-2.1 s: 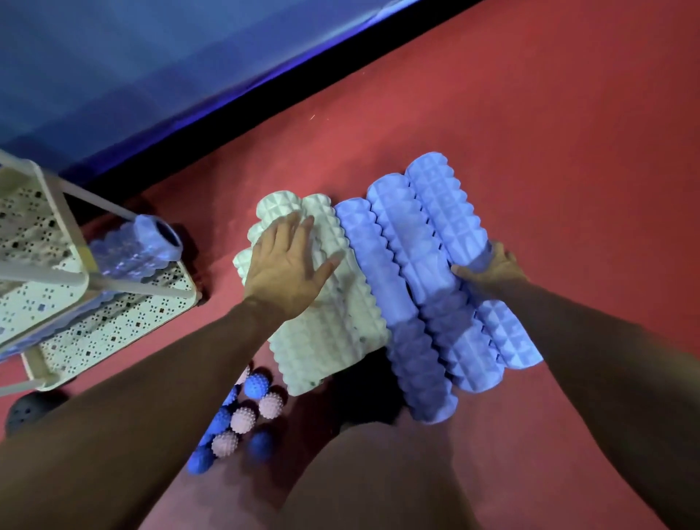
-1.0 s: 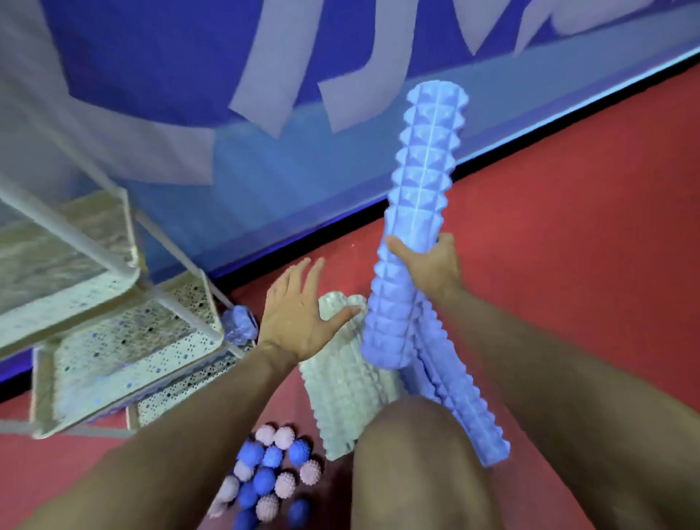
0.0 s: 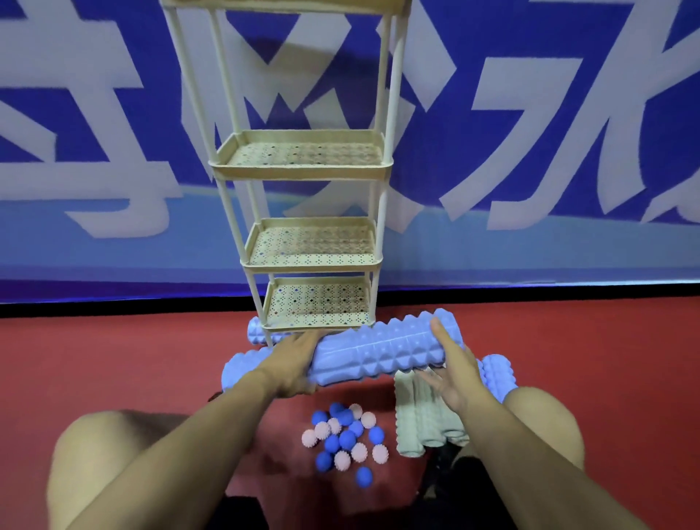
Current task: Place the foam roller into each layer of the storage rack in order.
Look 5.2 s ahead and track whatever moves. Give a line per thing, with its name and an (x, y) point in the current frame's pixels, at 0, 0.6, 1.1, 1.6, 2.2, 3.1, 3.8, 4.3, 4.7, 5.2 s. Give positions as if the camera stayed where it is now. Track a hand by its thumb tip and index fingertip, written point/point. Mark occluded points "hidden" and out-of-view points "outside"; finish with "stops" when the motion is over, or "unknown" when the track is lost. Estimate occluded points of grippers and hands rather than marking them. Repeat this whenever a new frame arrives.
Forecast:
long blue foam roller: (343, 354) (358, 374) (347, 366) (339, 361) (320, 355) (300, 354) (305, 356) (294, 354) (295, 351) (244, 327)
left hand: (318, 390)/(324, 336) (305, 379)/(293, 357) (300, 369)/(286, 356) (316, 362)/(298, 359) (337, 347)/(338, 352) (318, 339)/(317, 342) (327, 348)/(311, 351) (274, 361)/(252, 350) (247, 347)/(224, 327) (258, 343)/(226, 321)
right hand: (429, 323)/(429, 330) (405, 356)/(416, 391) (389, 356)/(388, 382) (387, 356)/(377, 367) (367, 351)/(361, 353) (347, 356)/(359, 335) (349, 346)/(352, 337) (345, 349)/(350, 338) (344, 348)/(346, 338) (351, 336)/(357, 328)

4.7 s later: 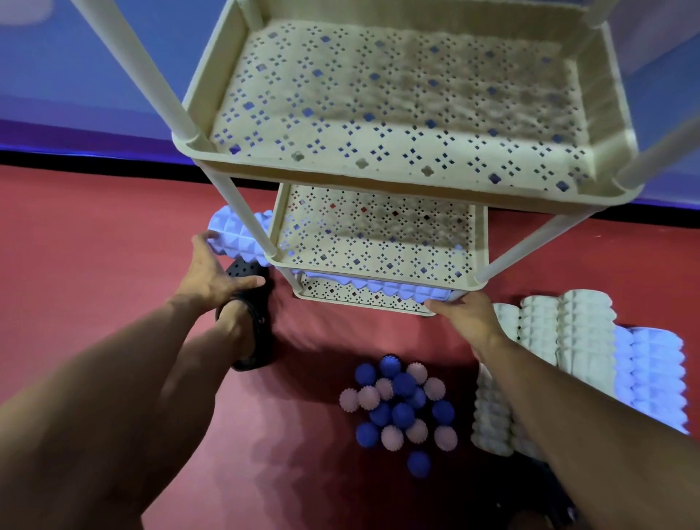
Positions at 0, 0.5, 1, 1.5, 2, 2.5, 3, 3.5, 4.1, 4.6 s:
long blue foam roller: (339, 280) (257, 234) (273, 241) (282, 236) (388, 272) stops
long blue foam roller: (660, 380) (660, 380) (660, 380) (660, 380) (660, 380) (660, 380) (660, 380) (651, 449) outside outside
left hand: (261, 283)/(221, 240) (279, 279)/(223, 229) (307, 285)/(252, 240) (328, 289)/(280, 239) (335, 305)/(285, 264) (540, 360)/(510, 311) (649, 410)/(629, 356) (663, 443)/(641, 399) outside outside
right hand: (427, 305)/(430, 286) (442, 288)/(455, 271) (459, 299)/(487, 267) (474, 302)/(507, 272) (490, 327)/(503, 288) (659, 366)/(656, 327) (674, 449)/outside (642, 444)/(667, 451) outside outside

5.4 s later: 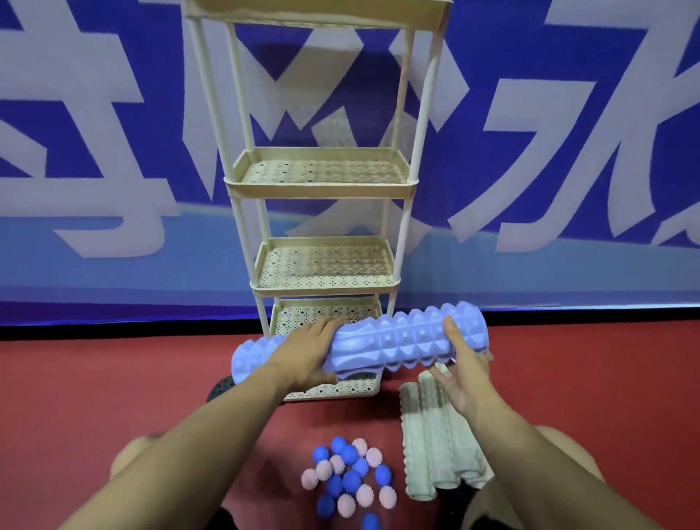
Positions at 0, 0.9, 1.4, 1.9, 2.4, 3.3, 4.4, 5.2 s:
long blue foam roller: (359, 346) (383, 354) (331, 330) (306, 324) (303, 315) (326, 308) stops
long blue foam roller: (500, 425) (500, 425) (500, 425) (500, 425) (500, 425) (500, 425) (506, 456) (513, 452)
left hand: (342, 380)/(342, 323) (313, 355)/(298, 332) (322, 331)/(299, 342) (320, 306)/(324, 328) (323, 305)/(323, 323) (352, 326)/(340, 324) (489, 436)/(477, 436) (489, 443)/(492, 428)
right hand: (444, 322)/(445, 322) (448, 363)/(433, 391) (398, 325)/(388, 351) (365, 317)/(364, 326) (364, 331)/(396, 312) (369, 343)/(384, 322) (487, 430)/(502, 446) (497, 435)/(517, 448)

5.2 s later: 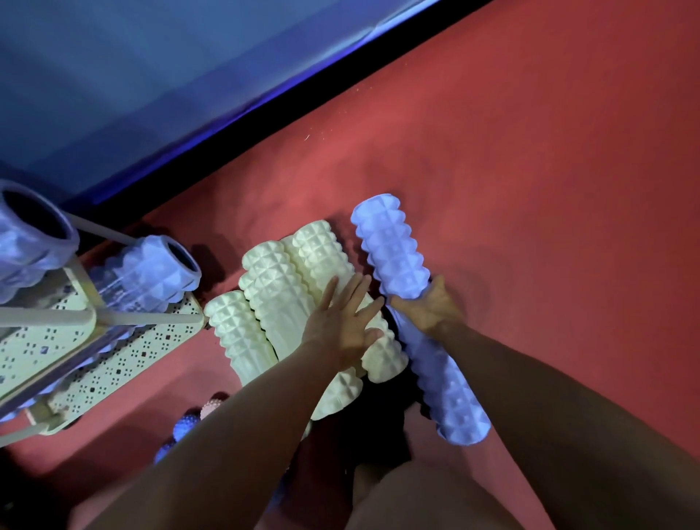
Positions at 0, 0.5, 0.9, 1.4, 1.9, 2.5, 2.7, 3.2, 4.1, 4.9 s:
long blue foam roller: (416, 315) (425, 318) (400, 229) (115, 326) outside outside outside outside outside outside
left hand: (379, 328)/(381, 293) (360, 328)/(357, 290) (321, 300)/(303, 241) outside outside outside outside outside outside outside
right hand: (389, 298)/(420, 290) (393, 298)/(435, 286) (363, 231)/(401, 228) unknown

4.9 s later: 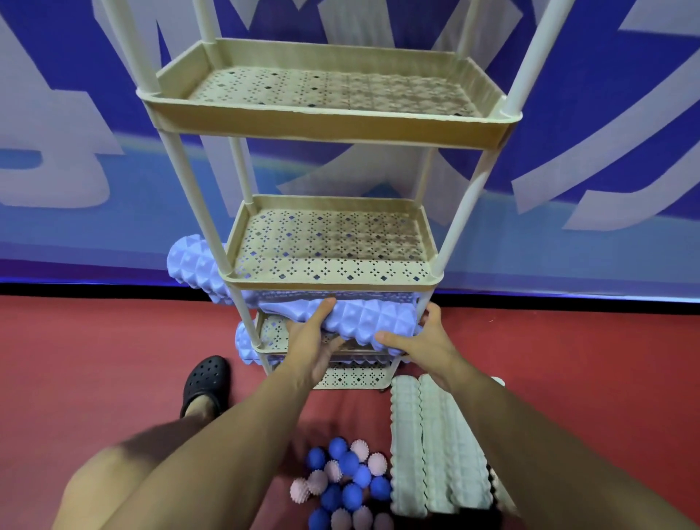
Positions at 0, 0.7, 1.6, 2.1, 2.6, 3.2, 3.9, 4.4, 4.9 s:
long blue foam roller: (297, 306) (296, 298) (298, 310) (302, 309) (325, 303) (337, 303) (325, 299) stops
short pale green foam roller: (465, 448) (465, 448) (465, 448) (465, 448) (465, 448) (465, 448) (465, 448) (465, 448) (460, 427)
left hand: (336, 304)/(336, 306) (348, 302)/(321, 301) (270, 333)/(243, 313) (238, 317)/(172, 275) (259, 308)/(194, 263) (265, 316)/(209, 275) (395, 416)/(366, 390) (427, 431)/(405, 409) (440, 427)/(418, 399)
right hand: (376, 341)/(408, 310) (395, 318)/(415, 306) (389, 308)/(413, 303) (389, 305)/(410, 305) (401, 305)/(431, 279) (416, 313)/(446, 288) (467, 442)/(491, 423) (446, 436)/(474, 436) (445, 428)/(449, 439)

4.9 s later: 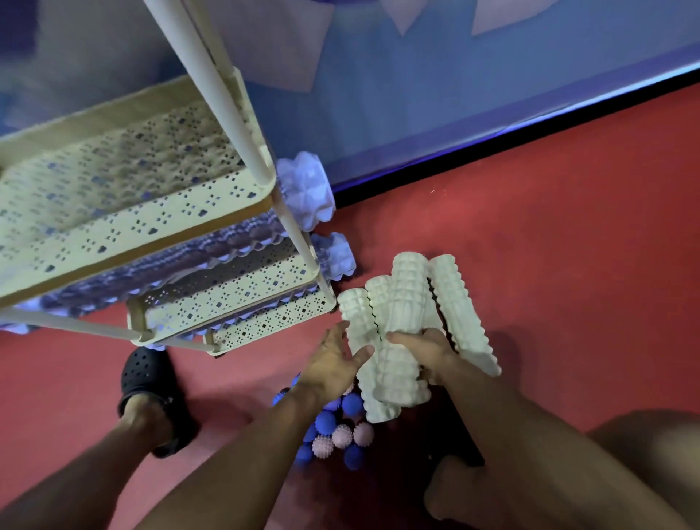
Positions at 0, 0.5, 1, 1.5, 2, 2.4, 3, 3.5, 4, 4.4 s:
short pale green foam roller: (406, 328) (362, 322) (211, 294) (162, 207) (149, 170) (154, 158) (151, 130) (142, 122) stops
left hand: (373, 346)/(350, 320) (358, 440)/(325, 363) (109, 461)/(79, 337) (10, 338)/outside (11, 222)/outside (31, 192)/outside (61, 194)/(29, 131) (47, 202)/(33, 159) (326, 354)/(313, 325) (373, 352)/(356, 358)
right hand: (386, 339)/(398, 344) (330, 399)/(326, 363) (208, 361)/(254, 282) (132, 240)/(193, 227) (60, 124)/(190, 153) (126, 116)/(180, 137) (161, 185)/(175, 159) (157, 217)/(158, 177) (394, 348)/(410, 315) (387, 353)/(402, 333)

